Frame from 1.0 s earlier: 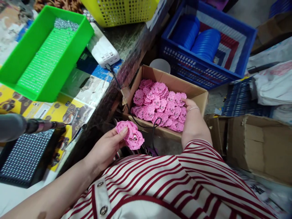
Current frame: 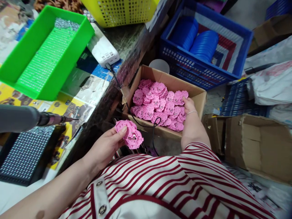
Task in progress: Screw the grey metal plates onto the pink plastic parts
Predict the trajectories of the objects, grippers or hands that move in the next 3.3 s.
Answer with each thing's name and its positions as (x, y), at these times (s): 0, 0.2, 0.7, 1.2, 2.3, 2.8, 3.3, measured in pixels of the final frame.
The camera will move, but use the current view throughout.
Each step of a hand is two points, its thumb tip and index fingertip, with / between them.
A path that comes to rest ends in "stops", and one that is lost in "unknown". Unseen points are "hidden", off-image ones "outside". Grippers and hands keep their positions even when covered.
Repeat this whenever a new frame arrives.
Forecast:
small stack of pink plastic parts: (130, 134) (129, 134) (128, 137) (42, 186) outside outside outside
bunch of pink plastic parts: (181, 98) (181, 97) (182, 94) hidden outside outside outside
left hand: (129, 126)/(132, 127) (129, 126)/(132, 127) (127, 128)/(130, 129) (7, 187)/(63, 161) outside outside outside

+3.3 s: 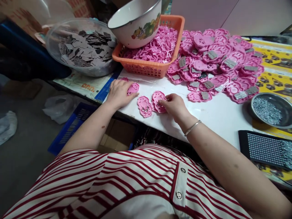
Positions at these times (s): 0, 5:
right hand: (158, 101)/(163, 100) outside

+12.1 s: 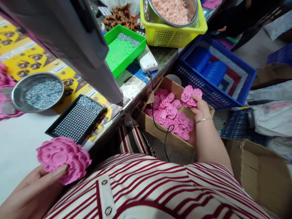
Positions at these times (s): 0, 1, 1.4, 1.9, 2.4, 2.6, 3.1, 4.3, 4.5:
thick bunch of pink plastic parts: (191, 96) (59, 148) outside outside outside outside outside stops

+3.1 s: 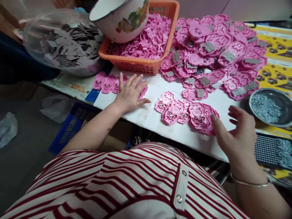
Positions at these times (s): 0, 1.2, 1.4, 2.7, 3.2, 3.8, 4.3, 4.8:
bunch of pink plastic parts: (118, 85) (126, 94) stops
stack of pink plastic parts: (168, 107) (167, 107) (169, 110) (166, 109) (156, 106) hidden hidden hidden
thick bunch of pink plastic parts: (203, 118) (203, 118) (203, 118) (203, 118) (203, 118) (206, 119) (202, 120) (213, 129)
left hand: (153, 102)/(150, 83) (162, 127)/(168, 93) (165, 132)/(169, 97) (165, 123)/(178, 96) (158, 120)/(165, 91) (176, 127)/(183, 100) (186, 129)/(194, 103) (191, 119)/(194, 97)
right hand: (209, 116)/(226, 105) (167, 123)/(182, 98) (172, 122)/(187, 94) (169, 126)/(177, 101) (161, 120)/(168, 96) (193, 123)/(208, 99) (188, 128)/(198, 102) (197, 140)/(220, 112)

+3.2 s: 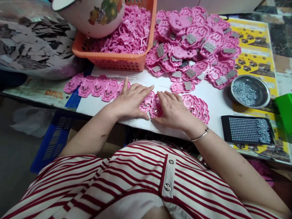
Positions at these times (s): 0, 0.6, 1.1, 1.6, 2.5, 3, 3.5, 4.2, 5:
thick bunch of pink plastic parts: (196, 108) (196, 109) (195, 112) (209, 119) (205, 124) (211, 119) (209, 110) (226, 109) (230, 107)
black screw tray: (247, 130) (247, 130) (247, 130) (247, 130) (247, 130) (247, 130) (247, 130) (253, 133) (256, 135)
left hand: (150, 116)/(153, 86) (169, 121)/(172, 93) (179, 121)/(183, 95) (182, 111)/(183, 89) (185, 129)/(199, 102) (187, 126)/(202, 92) (185, 118)/(196, 78) (204, 115)/(223, 85) (198, 113)/(217, 85)
right hand: (154, 117)/(157, 91) (184, 115)/(195, 89) (180, 120)/(186, 93) (190, 130)/(207, 101) (190, 130)/(193, 101) (196, 138)/(202, 107) (185, 132)/(192, 101) (209, 136)/(219, 111) (216, 126)/(226, 106)

